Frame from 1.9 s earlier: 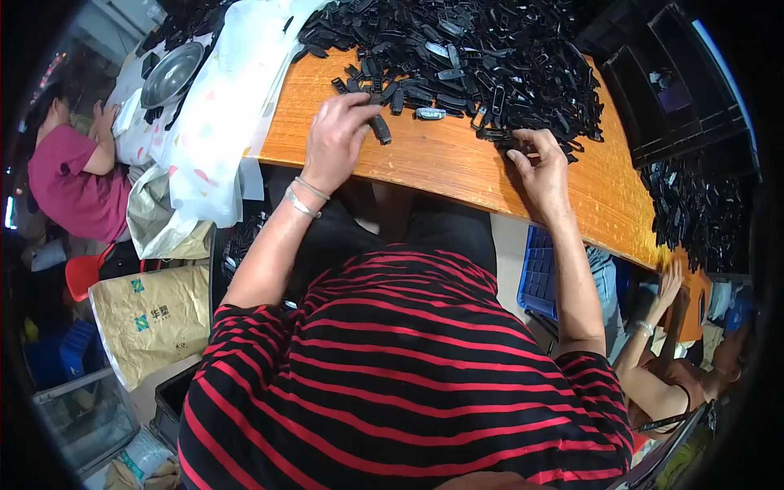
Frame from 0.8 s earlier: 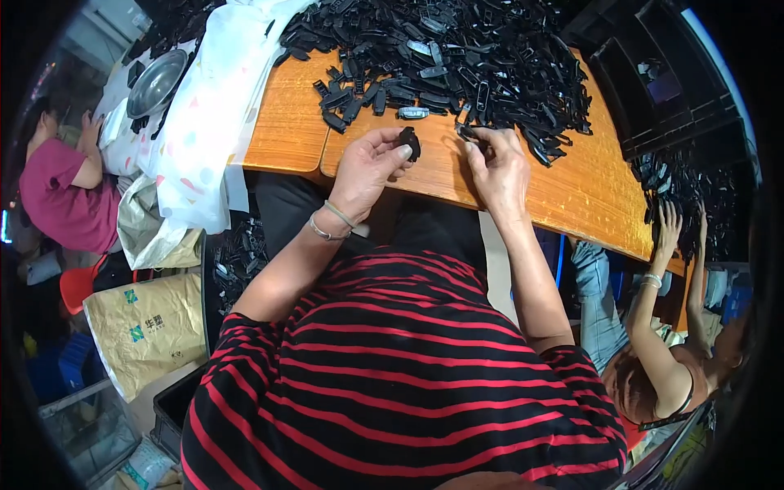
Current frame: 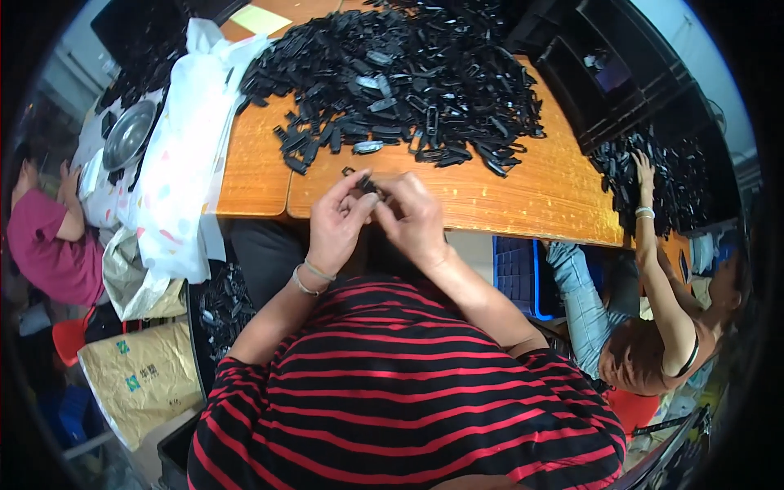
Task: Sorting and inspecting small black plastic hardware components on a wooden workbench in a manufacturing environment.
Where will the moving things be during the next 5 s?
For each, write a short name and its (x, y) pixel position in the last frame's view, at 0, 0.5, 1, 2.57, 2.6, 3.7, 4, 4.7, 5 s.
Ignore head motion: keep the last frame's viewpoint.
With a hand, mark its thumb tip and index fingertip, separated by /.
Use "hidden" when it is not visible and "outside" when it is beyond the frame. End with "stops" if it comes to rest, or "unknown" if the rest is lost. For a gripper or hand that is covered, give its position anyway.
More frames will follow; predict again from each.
black plastic slotted clip frame: (349, 173) (349, 173) (357, 175) (341, 170) (341, 170) (339, 186) hidden hidden hidden
black plastic slotted clip frame: hidden hidden hidden hidden hidden hidden hidden (424, 150) (403, 173)
left hand: (372, 197)/(371, 172) (348, 199)/(361, 208) (251, 237)/(247, 228) (324, 178)/(324, 163) (325, 178)/(325, 164) (331, 191)/(333, 170) (321, 197)/(334, 197) (287, 197)/(289, 181) (317, 153)/(323, 144)
right hand: (377, 200)/(379, 183) (344, 232)/(354, 199) (359, 179)/(366, 163) (347, 179)/(349, 165) (347, 179)/(348, 165) (341, 194)/(340, 177) (327, 219)/(334, 191) (433, 153)/(434, 142) (416, 173)/(406, 164)

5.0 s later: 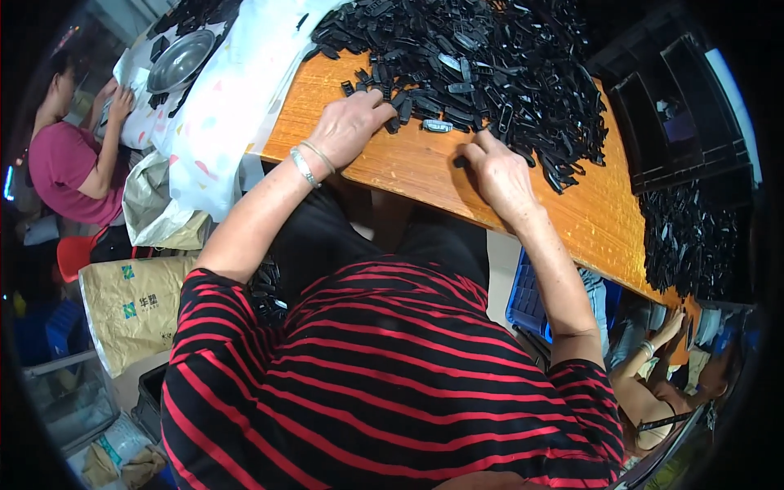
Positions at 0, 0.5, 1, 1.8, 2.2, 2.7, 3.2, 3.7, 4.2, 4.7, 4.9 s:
black plastic clip body: hidden (388, 141) (414, 146) (407, 161) hidden hidden hidden hidden hidden hidden hidden
black plastic slotted clip frame: (462, 160) (463, 159) (440, 149) (417, 170) hidden hidden hidden hidden hidden hidden hidden
black plastic clip body: (337, 109) (337, 109) (337, 109) (337, 109) (337, 109) (337, 109) (346, 109) (397, 145) (401, 144) (402, 145) (396, 144)
black plastic slotted clip frame: hidden hidden hidden hidden hidden (495, 154) (491, 151) (416, 138) (419, 142) (418, 147) (411, 153)
left hand: (379, 119)/(387, 111) (382, 133)/(380, 125) (414, 154)/(418, 139) (406, 164)/(413, 149) (385, 167)/(397, 178) (304, 178)/(302, 164) (343, 113)/(342, 101) (387, 145)/(395, 130) (393, 144)/(401, 129) (392, 145)/(400, 129) (397, 154)/(404, 134)
right hand: (474, 165)/(466, 153) (456, 167)/(472, 153) (442, 161)/(448, 146) (409, 178)/(423, 158) (374, 200)/(387, 168) (503, 163)/(505, 148) (498, 158)/(500, 147) (415, 151)/(419, 135) (416, 157)/(420, 137) (414, 161)/(420, 145) (407, 166)/(415, 151)

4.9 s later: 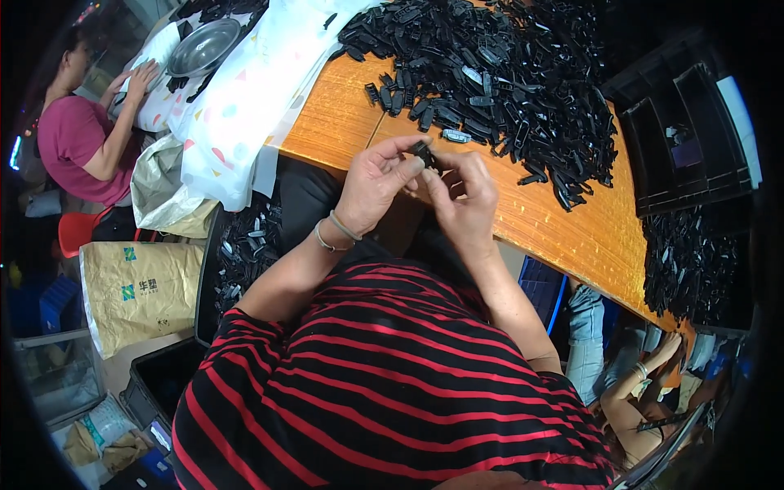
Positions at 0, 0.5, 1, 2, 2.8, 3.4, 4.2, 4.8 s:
black plastic clip body: (456, 136) (456, 136) (456, 136) hidden (457, 140) (454, 147) (445, 172) hidden
left hand: (418, 161)/(426, 142) (416, 180)/(424, 187) (317, 188)/(318, 176) (459, 158)/(464, 146) (466, 150)/(469, 133) (450, 149)/(455, 132) (443, 162)/(455, 166) (318, 191)/(315, 189)
right hand: (426, 173)/(436, 159) (392, 201)/(410, 165) (519, 185)/(520, 172) (477, 165)/(482, 150) (471, 168)/(478, 151) (465, 161)/(472, 145) (439, 184)/(465, 153) (461, 192)/(468, 175)

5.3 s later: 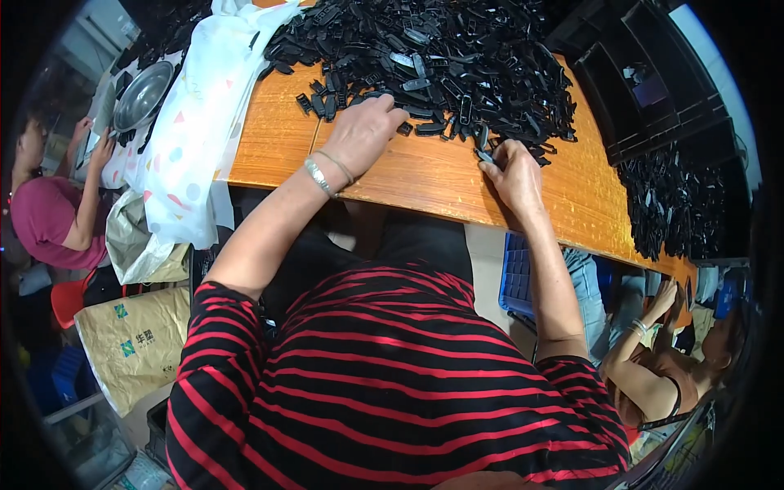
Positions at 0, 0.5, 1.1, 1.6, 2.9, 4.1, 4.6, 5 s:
black plastic clip body: (402, 126) (411, 141) (423, 149) (424, 147) hidden hidden hidden hidden
black plastic slotted clip frame: (486, 158) (469, 148) (455, 141) (439, 147) hidden hidden hidden hidden
black plastic clip body: (430, 127) (430, 127) (430, 127) (430, 127) (430, 127) (426, 129) (421, 130) (416, 137)
black plastic slotted clip frame: hidden hidden hidden hidden (471, 160) (472, 162) (437, 134) (436, 138)
left hand: (393, 129)/(399, 116) (408, 149)/(405, 135) (421, 151)/(423, 138) (420, 152)/(421, 137) (417, 168)/(423, 171) (418, 136)/(411, 124) (419, 138)/(417, 122) (410, 142)/(410, 127)
right hand: (486, 163)/(500, 160) (471, 157)/(485, 155) (457, 147)/(461, 135) (434, 157)/(441, 138) (403, 189)/(418, 156) (474, 169)/(484, 161) (427, 148)/(436, 135) (431, 153)/(440, 135)

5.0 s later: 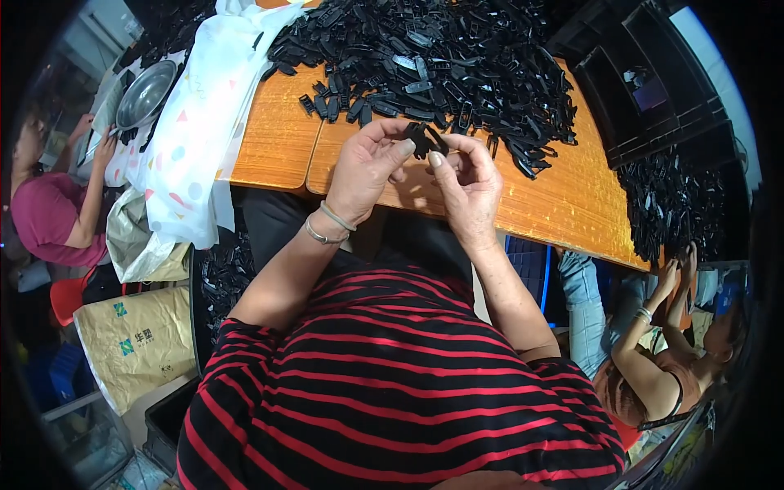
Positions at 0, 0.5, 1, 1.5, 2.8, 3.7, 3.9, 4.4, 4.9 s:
black plastic clip body: (365, 115) (365, 115) (365, 115) (365, 115) (402, 139) (408, 144) (404, 146) hidden hidden
black plastic slotted clip frame: (474, 147) (474, 147) (474, 147) hidden (435, 158) (421, 149) (420, 155) hidden hidden
left hand: (411, 144)/(412, 130) (411, 153)/(414, 133) (408, 162)/(417, 167) (259, 235)/(254, 228) (400, 146)/(402, 133) (403, 152)/(404, 135) (403, 158)/(406, 141) (381, 153)/(394, 174) (273, 220)/(267, 204)
right hand: (433, 156)/(441, 138) (424, 166)/(430, 148) (389, 190)/(405, 157) (449, 165)/(457, 147) (435, 163)/(435, 143) (421, 157)/(423, 140) (416, 163)/(419, 145) (371, 190)/(389, 158) (455, 142)/(450, 130)

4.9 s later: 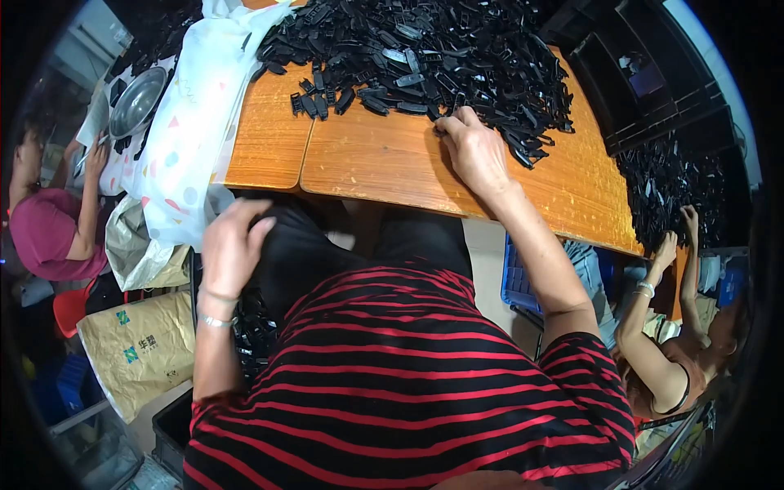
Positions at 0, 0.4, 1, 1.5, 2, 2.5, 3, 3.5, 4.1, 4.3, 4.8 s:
black plastic clip body: (375, 105) (378, 115) (384, 130) (382, 123) (389, 146) (392, 146) (387, 167) hidden hidden hidden hidden
black plastic slotted clip frame: hidden hidden (419, 136) (433, 142) (433, 142) (433, 142) (433, 142) (433, 142) (427, 137) (425, 151) (425, 153)
black plastic clip body: hidden hidden hidden hidden (360, 115) (360, 115) (360, 115) (360, 115) (367, 116) (375, 124) (371, 128)
left hand: (268, 222)/(261, 207) (408, 115)/(412, 107) (382, 133)/(383, 120) (381, 130)/(384, 112) (384, 145)/(388, 130) (388, 153)/(392, 131) (383, 159)/(397, 160) (260, 244)/(255, 239) (362, 109)/(344, 109) (367, 117)/(356, 113) (343, 118)/(341, 101)
right hand: (448, 135)/(442, 123) (442, 138)/(431, 126) (433, 160)/(429, 143) (443, 162)/(444, 155) (427, 160)/(429, 145) (406, 162)/(409, 146) (385, 181)/(399, 148) (371, 200)/(373, 178) (425, 139)/(423, 123) (434, 156)/(434, 138) (430, 160)/(436, 149)

